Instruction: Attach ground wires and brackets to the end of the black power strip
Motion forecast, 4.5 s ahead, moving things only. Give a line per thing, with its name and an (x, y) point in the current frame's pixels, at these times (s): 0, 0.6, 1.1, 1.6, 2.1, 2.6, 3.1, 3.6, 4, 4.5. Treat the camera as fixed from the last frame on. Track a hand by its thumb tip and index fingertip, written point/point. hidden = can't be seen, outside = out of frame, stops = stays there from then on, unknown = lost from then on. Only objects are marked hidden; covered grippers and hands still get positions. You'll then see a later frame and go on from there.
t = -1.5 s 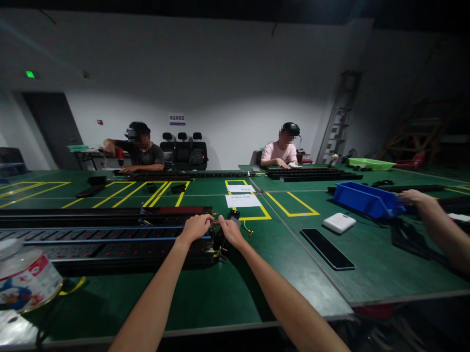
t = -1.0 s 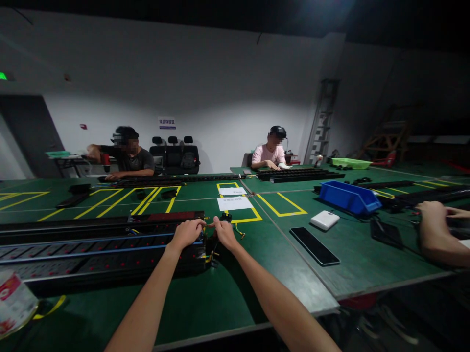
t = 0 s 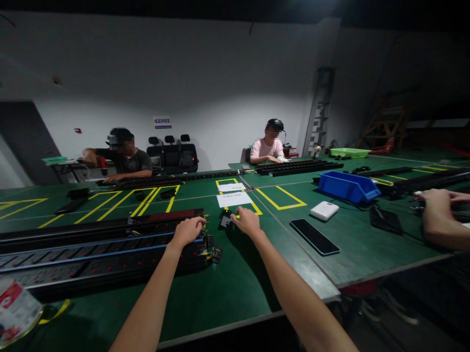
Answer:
small black end bracket: (225, 222) (222, 225) (222, 223) (217, 222) (212, 228) stops
right hand: (233, 216)/(237, 214) (225, 226)/(229, 221) (221, 229)/(225, 220) (221, 219)/(217, 212) (216, 219)/(214, 215) (210, 217)/(208, 219) (216, 213)/(212, 221) (211, 219)/(209, 222) (212, 219)/(210, 223) (214, 216)/(210, 223)

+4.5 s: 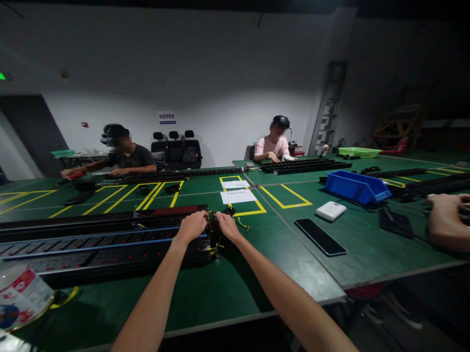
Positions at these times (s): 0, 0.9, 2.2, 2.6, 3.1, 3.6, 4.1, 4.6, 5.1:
short yellow-green ground wire: (244, 226) (244, 226) (244, 226) (244, 226) (244, 226) (244, 226) (244, 226) (236, 217) (225, 210)
right hand: (217, 212)/(213, 219) (215, 213)/(211, 224) (215, 213)/(210, 221) (214, 213)/(210, 221) (214, 213)/(210, 221) (214, 213)/(210, 221) (217, 211)/(211, 218) (238, 217)/(241, 220) (232, 210)/(229, 210)

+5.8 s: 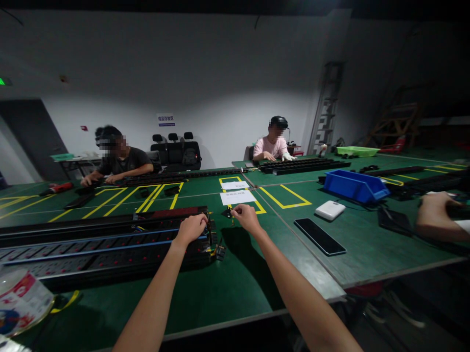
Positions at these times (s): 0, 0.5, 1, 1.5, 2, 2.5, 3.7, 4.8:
short yellow-green ground wire: (232, 214) (230, 212) (229, 209) (229, 219) hidden hidden hidden (226, 223)
right hand: (233, 212)/(233, 214) (234, 214)/(231, 210) (235, 215)/(228, 214) (231, 221)/(229, 220) (231, 216)/(229, 217) (232, 219)/(227, 218) (229, 226)/(225, 228) (222, 222)/(220, 222)

